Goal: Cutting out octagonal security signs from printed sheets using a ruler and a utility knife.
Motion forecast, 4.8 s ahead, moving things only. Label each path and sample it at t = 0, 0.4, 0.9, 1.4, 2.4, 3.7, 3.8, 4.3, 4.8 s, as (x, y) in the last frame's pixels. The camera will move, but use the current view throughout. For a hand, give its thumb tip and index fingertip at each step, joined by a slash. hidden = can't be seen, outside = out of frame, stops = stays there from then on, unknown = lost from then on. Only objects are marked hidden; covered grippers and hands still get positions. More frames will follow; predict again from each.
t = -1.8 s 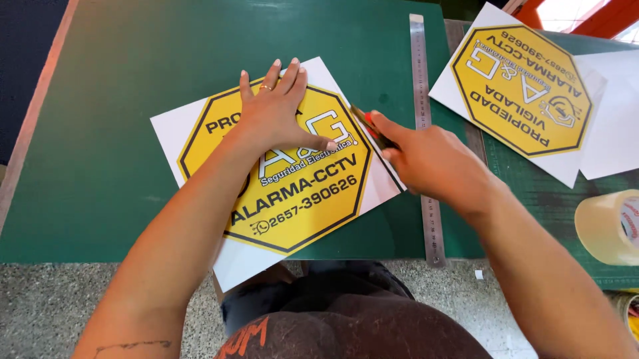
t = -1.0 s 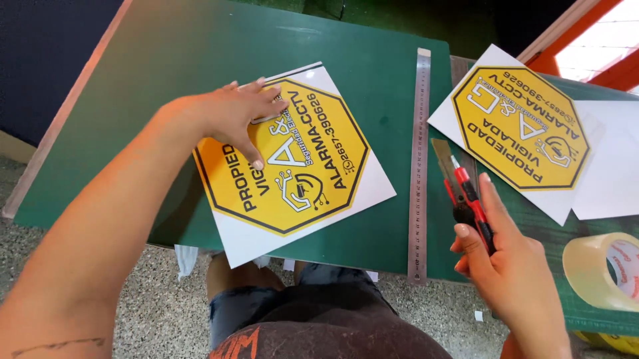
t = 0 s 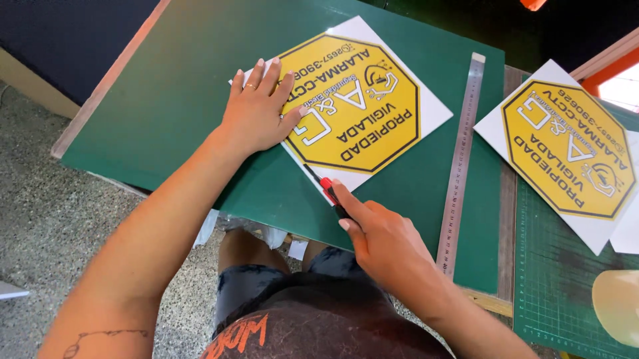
red and black utility knife: (340, 206) (339, 202) (358, 221) (370, 232) (375, 240) (493, 192) stops
thin white offcut strip: hidden hidden hidden hidden (291, 158) (269, 105) (285, 107) (335, 147) (363, 248)
left hand: (305, 109)/(291, 74) (305, 110)/(291, 75) (304, 110)/(290, 74) (305, 112)/(292, 76) (304, 113)/(291, 76) (288, 105)/(276, 73) (326, 175)/(297, 113) (326, 192)/(337, 160) (348, 212)/(354, 212)
right hand: (349, 224)/(336, 183) (346, 219)/(335, 181) (373, 251)/(347, 204) (408, 267)/(359, 216) (394, 273)/(371, 226) (338, 201)/(330, 164) (337, 204)/(330, 167) (335, 208)/(330, 165) (348, 203)/(331, 165)

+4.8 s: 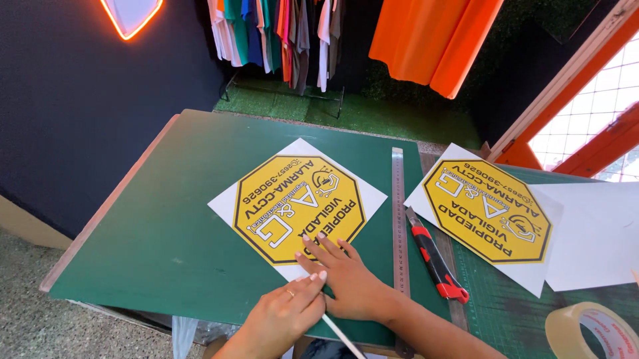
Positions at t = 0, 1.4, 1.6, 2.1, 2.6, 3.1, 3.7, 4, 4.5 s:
yellow octagon sign on white sheet: (298, 209) (298, 209) (298, 209) (298, 209) (278, 227) (281, 229) stops
steel ruler: (400, 242) (400, 242) (400, 242) (400, 242) (397, 243) (369, 235) (342, 235) stops
thin white offcut strip: (337, 332) outside outside hidden hidden hidden hidden hidden hidden
left hand: (314, 298)/(319, 298) (255, 266)/(243, 220) (247, 260)/(237, 226) (248, 283)/(235, 248) (298, 253)/(249, 217) (254, 273)/(271, 201) (345, 234)/(335, 188) stops
right hand: (315, 289)/(296, 257) outside outside (412, 340)/(415, 302) (379, 353)/(370, 333) (383, 355)/(375, 333) (371, 348)/(352, 321) outside/(351, 319) outside/(353, 319)

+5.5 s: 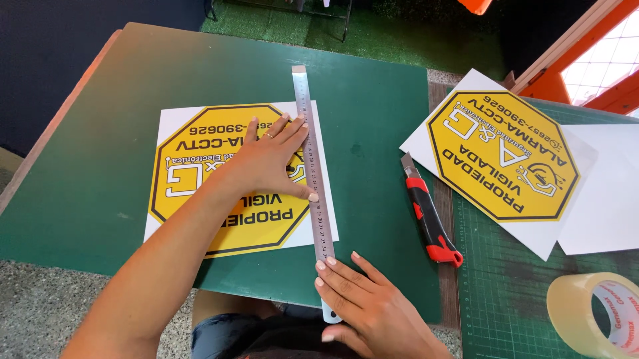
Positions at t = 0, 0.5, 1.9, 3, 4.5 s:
red and black utility knife: (426, 212) (427, 206) (323, 143) (361, 301) (423, 240)
left hand: (318, 199)/(308, 124) (322, 200)/(311, 132) (325, 169)/(317, 128) (331, 202)/(319, 124) (321, 198)/(307, 116)
right hand: (318, 335)/(316, 284) (422, 229)/(447, 199) (322, 151)/(323, 123) (365, 345)/(365, 282) (426, 271)/(438, 226)

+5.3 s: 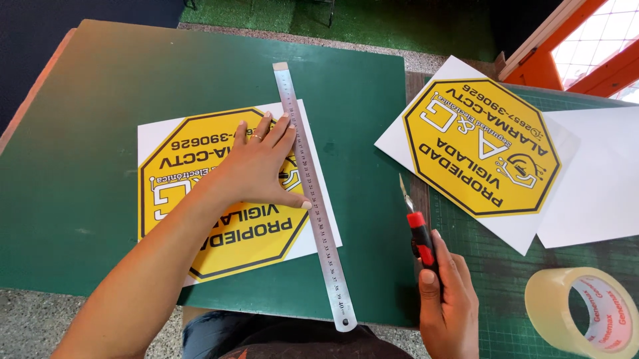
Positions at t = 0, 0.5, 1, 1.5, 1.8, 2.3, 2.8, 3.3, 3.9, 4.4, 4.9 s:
red and black utility knife: (424, 244) (350, 172) (313, 135) (311, 137) (321, 180) (360, 289) (377, 219) (316, 136) (323, 190) (365, 308) (350, 176)
left hand: (311, 208)/(297, 128) (314, 207)/(298, 136) (318, 212)/(298, 130) (320, 211)/(301, 133) (322, 211)/(301, 131) (324, 214)/(306, 139) (321, 214)/(301, 124) (320, 186)/(300, 127) (323, 213)/(302, 127) (324, 213)/(307, 133) (320, 215)/(302, 122)
right hand: (428, 272)/(435, 234) (348, 191)/(355, 150) (315, 142)/(319, 117) (311, 143)/(308, 126) (323, 198)/(318, 162) (363, 330)/(358, 266) (370, 252)/(385, 187) (318, 145)/(319, 118) (325, 206)/(321, 174) (367, 350)/(361, 281) (347, 202)/(352, 149)

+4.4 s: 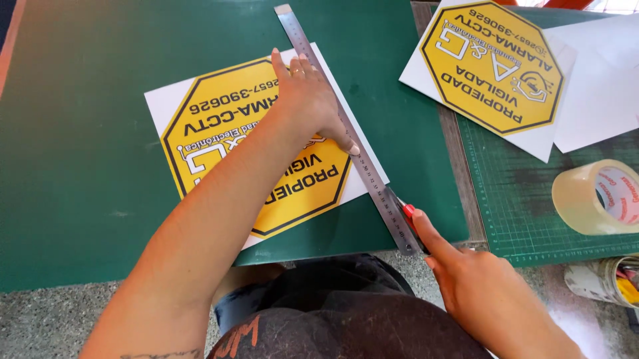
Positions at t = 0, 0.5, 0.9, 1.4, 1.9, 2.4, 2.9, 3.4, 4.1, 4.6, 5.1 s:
red and black utility knife: (421, 232) (395, 107) (332, 81) (336, 83) (399, 194) (435, 227) (337, 72) (330, 75) (386, 172) (424, 232) (348, 80)
left hand: (358, 157)/(322, 80) (358, 158)/(319, 66) (358, 150)/(320, 73) (359, 160)/(317, 71) (359, 157)/(323, 77) (358, 156)/(321, 68) (355, 156)/(316, 75) (357, 161)/(318, 75) (354, 156)/(321, 81) (355, 159)/(322, 73) (352, 153)/(318, 80)
right hand: (430, 267)/(412, 210) (397, 133)/(392, 80) (335, 90)/(328, 59) (338, 87)/(328, 66) (408, 217)/(391, 169) (445, 254)/(426, 204) (337, 79)/(334, 50) (331, 75)/(323, 57) (393, 191)/(376, 148) (434, 264)/(413, 208) (350, 91)/(344, 59)

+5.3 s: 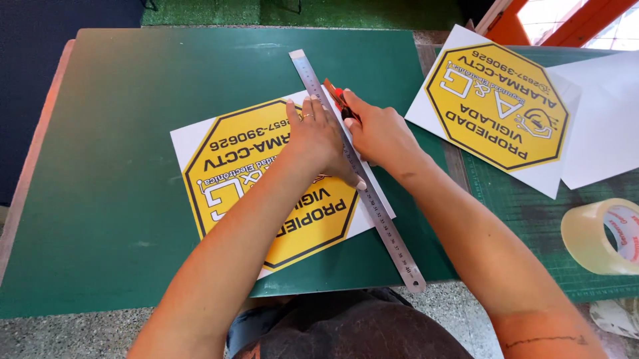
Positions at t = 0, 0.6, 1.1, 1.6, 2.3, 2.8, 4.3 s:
red and black utility knife: (347, 112) (342, 120) (402, 224) (452, 269) (341, 116) (341, 115) (363, 125)
right hand: (350, 120)/(344, 96) (344, 126)/(336, 103) (409, 249)/(392, 199) (465, 299)/(443, 244) (345, 123)/(340, 96) (352, 126)/(330, 98) (365, 139)/(360, 106)

